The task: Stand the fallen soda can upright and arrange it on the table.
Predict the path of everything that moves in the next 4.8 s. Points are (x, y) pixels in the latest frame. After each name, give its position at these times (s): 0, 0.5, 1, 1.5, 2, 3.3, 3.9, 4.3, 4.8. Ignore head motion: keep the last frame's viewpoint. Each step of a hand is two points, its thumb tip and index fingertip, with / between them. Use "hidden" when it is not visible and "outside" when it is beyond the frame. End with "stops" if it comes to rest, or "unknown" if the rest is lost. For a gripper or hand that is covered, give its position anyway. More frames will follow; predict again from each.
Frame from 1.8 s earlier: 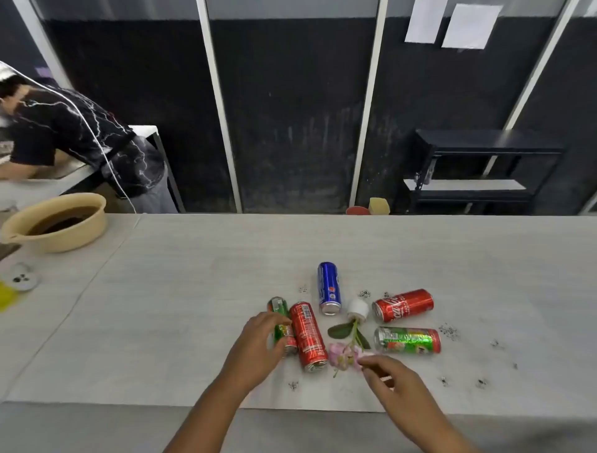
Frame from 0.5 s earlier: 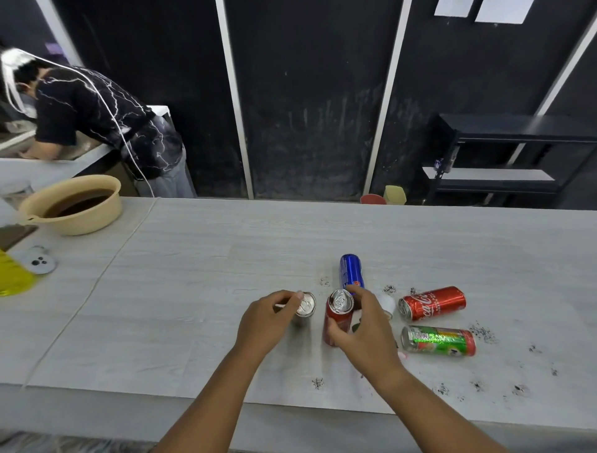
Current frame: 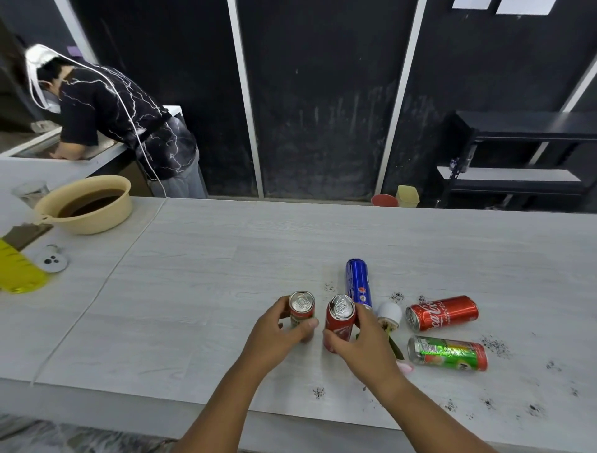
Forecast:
green Milo can: (302, 314) (352, 285) (540, 279) (572, 289) stops
red Coca-Cola can: (340, 322) (417, 285) outside outside outside stops
red Coca-Cola can: (442, 313) (442, 313) (442, 313) (442, 313) (442, 313) (445, 314) (442, 308) (461, 292) (469, 291)
left hand: (317, 318)/(305, 300) (372, 296)/(356, 271) (564, 294)/(536, 269) (591, 305)/(567, 282) (575, 315)/(552, 289) (376, 294)/(353, 279) (377, 279)/(347, 265) (375, 274)/(351, 253) (378, 288)/(359, 259)
right hand: (325, 332)/(340, 303) (406, 292)/(424, 273) (574, 293)/outside (592, 310)/outside (580, 311)/outside (449, 325)/(447, 295) (444, 317)/(447, 295) (460, 308)/(469, 287) (464, 304)/(476, 287)

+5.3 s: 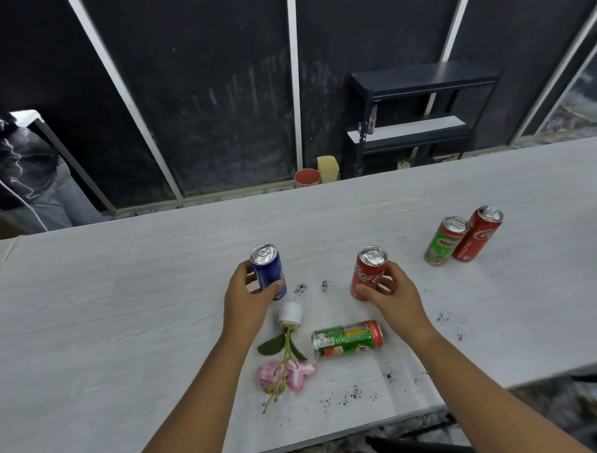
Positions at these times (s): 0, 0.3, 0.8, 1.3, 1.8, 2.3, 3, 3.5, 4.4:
blue Pepsi can: (269, 272) (351, 256) (462, 257) (475, 268) stops
red Coca-Cola can: (368, 274) (436, 263) (510, 261) stops
green Milo can: (347, 340) (347, 340) (347, 340) (347, 340) (347, 340) (347, 340) (347, 342) (340, 330) (454, 315)
left hand: (286, 282)/(263, 260) (363, 270)/(345, 242) (472, 276)/(452, 245) (488, 289)/(462, 258) (439, 287)/(429, 265) (289, 263)/(288, 256) (211, 344)/(201, 326) (212, 342)/(202, 329) (364, 320)/(356, 299)
right hand: (361, 289)/(374, 261) (420, 276)/(443, 251) (491, 270)/(515, 251) (489, 281)/(513, 259) (494, 291)/(526, 273) (450, 325)/(461, 309) (365, 361)/(364, 329) (331, 349)/(335, 317) (438, 331)/(462, 312)

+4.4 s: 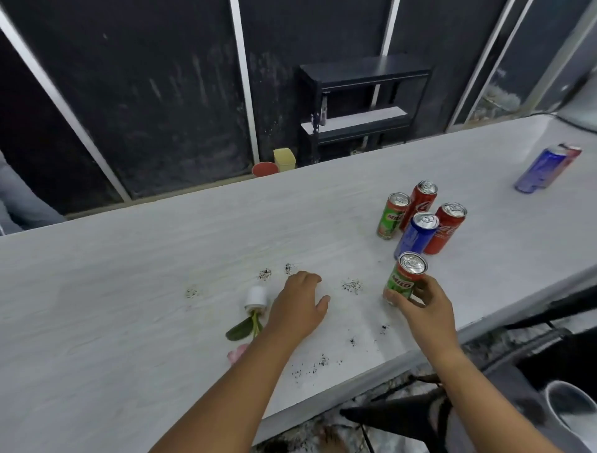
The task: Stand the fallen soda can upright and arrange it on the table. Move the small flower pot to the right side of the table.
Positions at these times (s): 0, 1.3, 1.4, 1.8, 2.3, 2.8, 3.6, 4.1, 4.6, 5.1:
green Milo can: (404, 278) (464, 256) stops
small white pot with pink flowers: (253, 321) (253, 321) (253, 321) (253, 321) (261, 321) (244, 299) (339, 219) (360, 220) stops
left hand: (328, 294)/(319, 276) (335, 301)/(327, 282) (330, 301)/(325, 283) (257, 285)/(256, 270) (167, 336)/(165, 324) (165, 335)/(162, 323) (166, 333)/(162, 321) (168, 331)/(163, 319) (165, 334)/(160, 322) (243, 320)/(241, 304)
right hand: (392, 293)/(410, 274) (449, 281)/(480, 269) (444, 292)/(470, 280) (382, 300)/(385, 284) (281, 304)/(260, 304) (263, 300)/(253, 286) (337, 229)/(346, 224) (347, 227)/(361, 221) (362, 273)/(367, 256) (401, 308)/(405, 291)

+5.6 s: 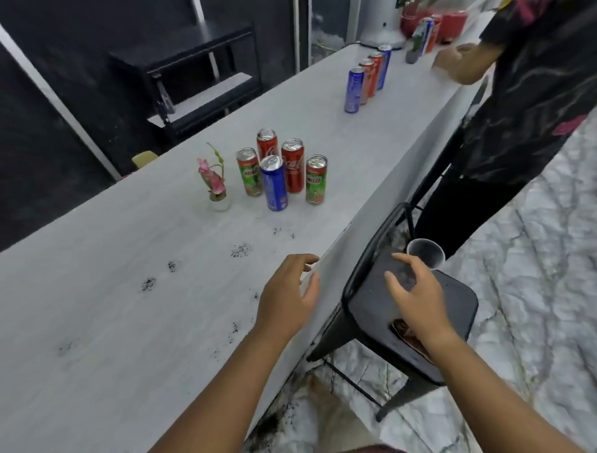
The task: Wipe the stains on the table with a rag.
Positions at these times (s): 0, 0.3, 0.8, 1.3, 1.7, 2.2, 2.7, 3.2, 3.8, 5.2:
brown rag: (409, 337) (409, 337) (433, 343) (440, 333) (370, 307) (240, 313) (85, 313) (61, 312) (56, 331) (112, 412)
left hand: (322, 276)/(323, 262) (406, 303)/(409, 293) (417, 341)/(418, 319) (419, 334)/(417, 324) (352, 316)/(347, 301) (219, 328)/(211, 320) (59, 332)/(48, 328) (24, 367)/(14, 357) (18, 388)/(6, 380) (25, 431)/(8, 420)
right hand: (392, 275)/(396, 259) (446, 316)/(452, 303) (442, 361)/(448, 347) (459, 347)/(454, 330) (390, 309)/(386, 296) (254, 305)/(245, 297) (102, 296)/(92, 295) (80, 291)/(69, 283) (57, 326)/(43, 321) (121, 390)/(99, 389)

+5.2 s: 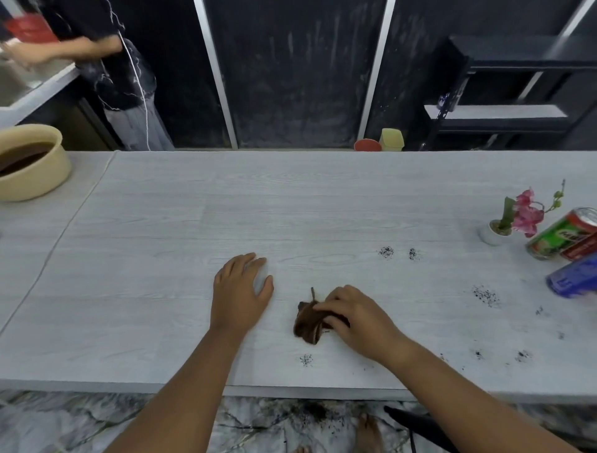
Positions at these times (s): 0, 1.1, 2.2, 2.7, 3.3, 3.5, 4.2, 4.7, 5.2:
brown rag: (315, 320) (353, 270) (347, 297) (516, 286) (440, 298) (499, 306) (512, 320) (528, 289) (441, 308)
right hand: (332, 313)/(322, 299) (359, 270)/(355, 259) (357, 294)/(352, 283) (531, 292)/(532, 287) (455, 298)/(451, 287) (515, 305)/(512, 298) (522, 327)/(518, 316) (550, 292)/(558, 290) (461, 306)/(458, 294)

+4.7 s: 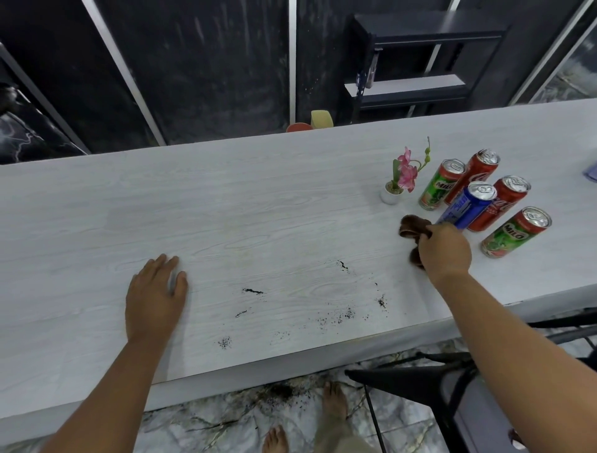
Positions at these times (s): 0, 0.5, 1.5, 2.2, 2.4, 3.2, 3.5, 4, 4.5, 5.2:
brown rag: (416, 235) (343, 267) (361, 279) (300, 284) (345, 276) (347, 310) (294, 317) (268, 256) (234, 297) (194, 335)
left hand: (179, 275)/(171, 261) (178, 274)/(170, 260) (176, 276)/(169, 261) (178, 284)/(170, 267) (172, 302)/(164, 279) (172, 302)/(165, 280) (173, 302)/(166, 280) (173, 301)/(166, 280) stops
right hand: (430, 235)/(438, 232) (358, 261)/(356, 251) (371, 274)/(371, 265) (308, 277)/(306, 266) (352, 272)/(351, 265) (353, 306)/(353, 299) (301, 314)/(300, 308) (277, 252)/(272, 245) (248, 295)/(235, 287) (204, 323)/(187, 326)

